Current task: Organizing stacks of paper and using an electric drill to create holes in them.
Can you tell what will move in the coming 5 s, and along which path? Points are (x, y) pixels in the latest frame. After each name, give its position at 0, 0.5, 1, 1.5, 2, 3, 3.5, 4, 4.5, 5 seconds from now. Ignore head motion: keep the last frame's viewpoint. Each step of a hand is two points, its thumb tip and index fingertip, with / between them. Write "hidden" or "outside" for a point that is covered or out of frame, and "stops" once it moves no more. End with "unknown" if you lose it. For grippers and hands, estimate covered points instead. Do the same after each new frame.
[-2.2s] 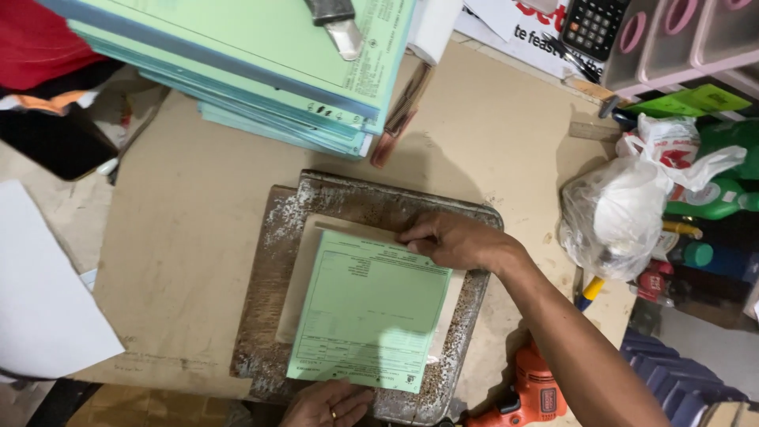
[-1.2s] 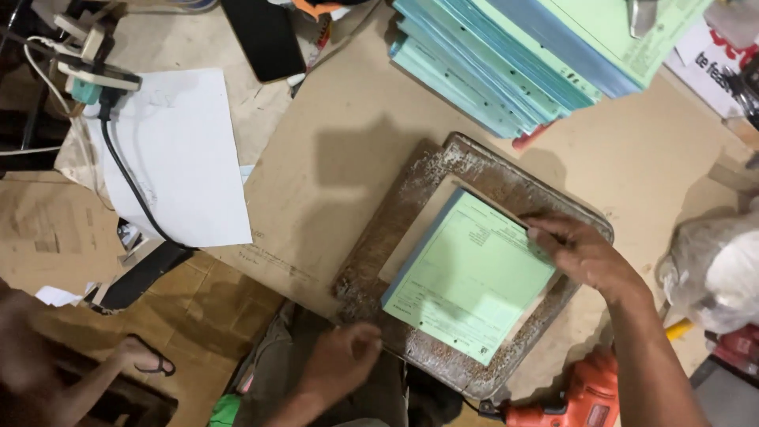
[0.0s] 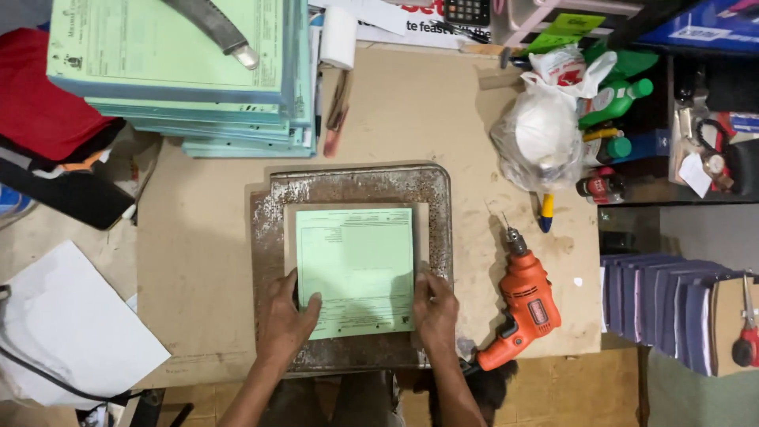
thin beige cardboard strip: (419, 285) (417, 279) (416, 279) (417, 277) (416, 279) (477, 319) (405, 353) (288, 285) (293, 271) (289, 267)
left hand: (316, 294)/(296, 268) (318, 294)/(298, 270) (320, 293)/(299, 271) (322, 298)/(298, 280) (319, 293)/(293, 276) (365, 322)/(356, 302) (417, 353)/(416, 351) (288, 279)/(289, 268) (288, 270)/(287, 247) (292, 268)/(305, 262)
right hand: (420, 278)/(417, 270) (413, 280)/(410, 270) (414, 279)/(408, 269) (415, 278)/(409, 269) (416, 277)/(412, 271) (485, 328)/(472, 333) (425, 366)/(416, 354) (451, 333)/(447, 322) (433, 307)/(431, 295) (407, 268)/(416, 257)

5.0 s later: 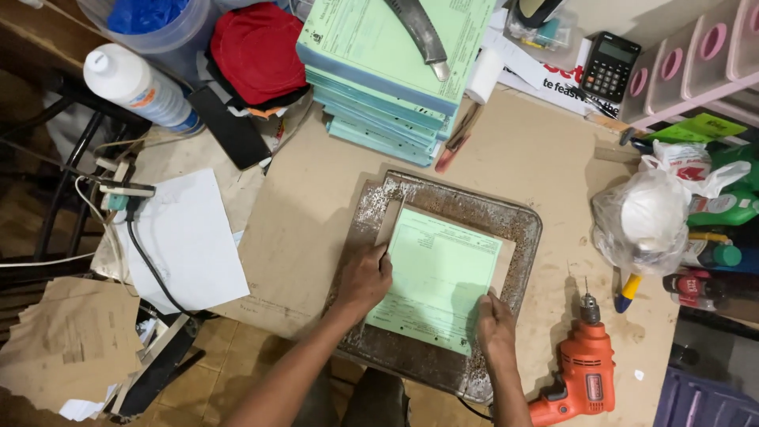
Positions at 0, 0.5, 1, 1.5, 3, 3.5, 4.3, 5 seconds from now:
thin beige cardboard strip: (382, 255) (381, 250) (383, 250) (381, 253) (496, 309) (495, 305) (495, 307) (495, 300)
left hand: (385, 257)/(394, 257) (385, 257)/(391, 256) (387, 262)/(396, 270) (388, 266)/(390, 257) (411, 287)/(389, 261) (411, 285)/(395, 262) (400, 293)/(385, 272) (399, 286)/(390, 270)
right hand: (483, 296)/(490, 290) (483, 295)/(485, 291) (483, 302)/(487, 293) (485, 303)/(486, 297) (500, 316)/(499, 309) (492, 300)/(490, 291) (493, 302)/(490, 296) (491, 304)/(483, 296)

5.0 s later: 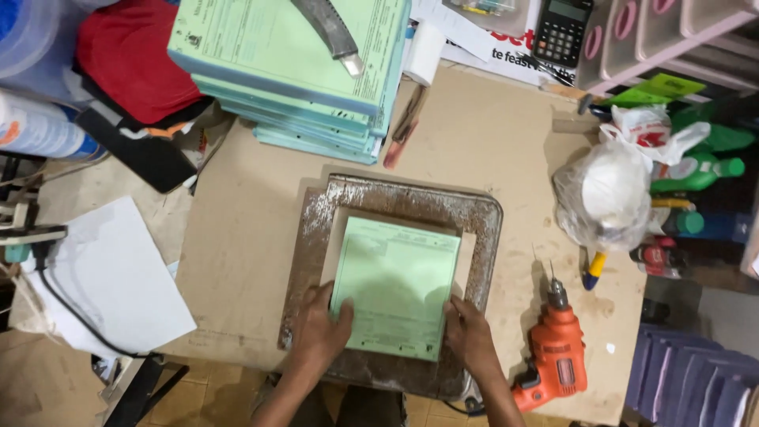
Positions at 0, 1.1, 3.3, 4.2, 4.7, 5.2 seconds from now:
thin beige cardboard strip: (453, 299) (456, 281) (401, 222) (398, 217) (397, 217) (521, 222)
left hand: (347, 301)/(338, 282) (349, 297)/(336, 272) (408, 368)/(412, 366) unknown
right hand: (448, 304)/(442, 294) (450, 291)/(438, 289) (430, 224)/(421, 224) (426, 223)/(403, 216) (426, 223)/(403, 215) (534, 227)/(534, 217)

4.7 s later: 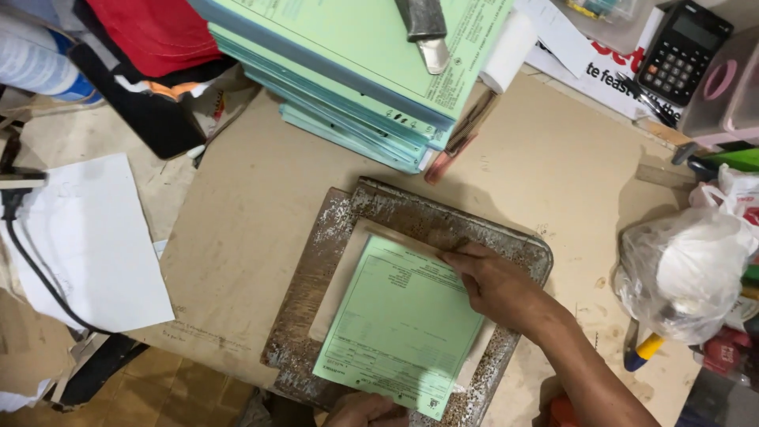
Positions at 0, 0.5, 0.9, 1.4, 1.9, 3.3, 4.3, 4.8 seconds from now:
thin beige cardboard strip: (429, 251) (570, 283) (564, 286) stops
right hand: (466, 274)/(439, 254) (589, 298)/(590, 283) (505, 317)/(509, 296) (499, 295)/(498, 277) (496, 297)/(497, 279) (462, 390)/(469, 377) (451, 393)/(459, 373) (483, 369)/(484, 341)

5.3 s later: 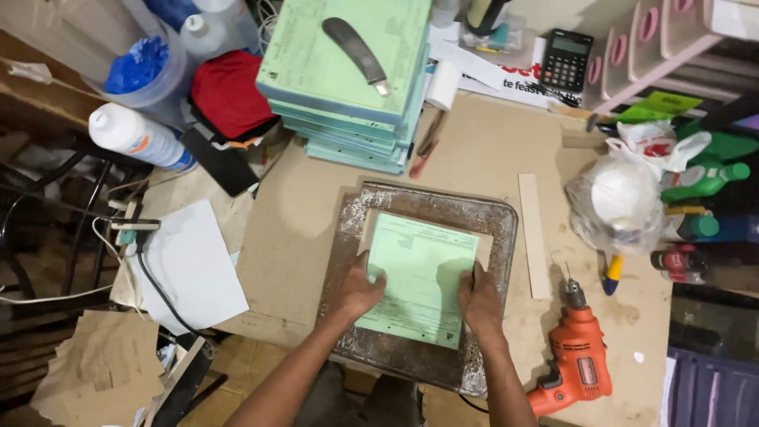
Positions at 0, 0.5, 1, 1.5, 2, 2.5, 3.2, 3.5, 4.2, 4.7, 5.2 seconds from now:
left hand: (389, 280)/(376, 260) (386, 277)/(370, 252) (383, 232)/(389, 211) (379, 218)/(389, 206) (385, 243)/(372, 229) (385, 252)/(374, 239) (380, 231)/(389, 212) (384, 228)/(391, 205) (382, 212)/(387, 203) (380, 216)/(385, 205) (326, 327)/(322, 330)
right hand: (462, 270)/(472, 259) (461, 270)/(473, 259) (473, 242)/(476, 222) (467, 236)/(468, 225) (458, 277)/(479, 267) (452, 278)/(474, 274) (469, 263)/(486, 235) (470, 251)/(472, 237) (479, 236)/(473, 233) (517, 229)/(525, 219) (530, 234)/(533, 246)

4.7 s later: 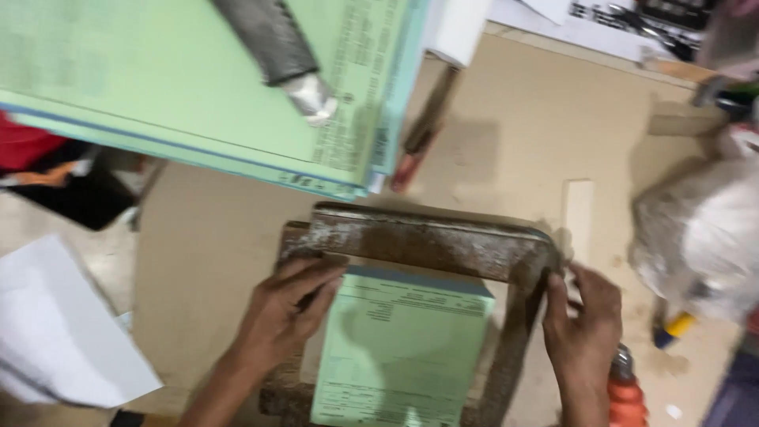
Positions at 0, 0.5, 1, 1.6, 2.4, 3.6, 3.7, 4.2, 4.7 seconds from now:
thin beige cardboard strip: (576, 255) (572, 275) (573, 318) (562, 368) (525, 390) (489, 354) (490, 352) (488, 357) (534, 353)
left hand: (336, 286)/(345, 265) (273, 402)/(267, 406) outside outside outside/(324, 416) (351, 355)/(327, 313) (356, 348)/(328, 298) (352, 297)/(356, 268) (355, 292)/(355, 268)
right hand: (555, 281)/(568, 264) (567, 274)/(569, 292) (572, 332)/(579, 361) (562, 381)/(557, 383) (538, 391)/(533, 405) (481, 378)/(464, 372) (454, 388)/(473, 368) (476, 380)/(482, 352) (556, 357)/(565, 338)

